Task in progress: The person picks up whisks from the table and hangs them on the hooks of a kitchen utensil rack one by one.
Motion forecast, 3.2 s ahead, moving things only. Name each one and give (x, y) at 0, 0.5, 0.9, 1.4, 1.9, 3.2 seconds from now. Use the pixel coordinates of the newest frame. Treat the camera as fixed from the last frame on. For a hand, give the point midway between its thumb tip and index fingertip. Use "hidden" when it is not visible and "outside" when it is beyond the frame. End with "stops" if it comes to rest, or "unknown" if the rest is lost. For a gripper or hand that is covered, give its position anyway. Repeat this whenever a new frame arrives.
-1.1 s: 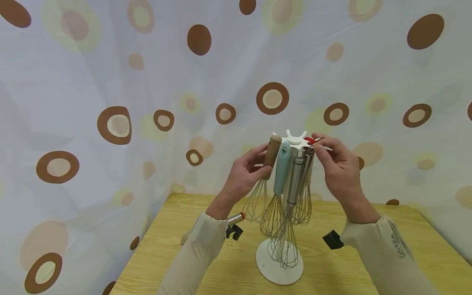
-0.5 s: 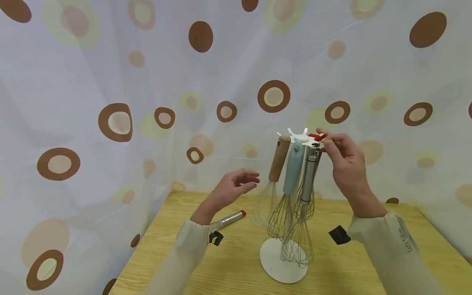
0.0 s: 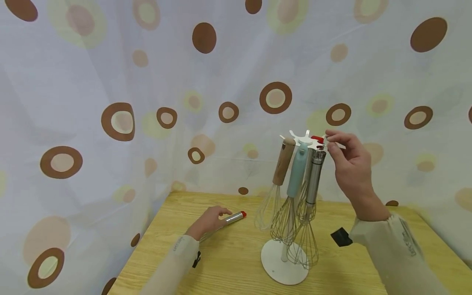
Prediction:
steel whisk with red tip: (227, 220) (226, 221) (228, 222) (231, 210) (245, 183) (274, 177)
left hand: (236, 214) (235, 217) (238, 217) (242, 203) (254, 171) (281, 167)

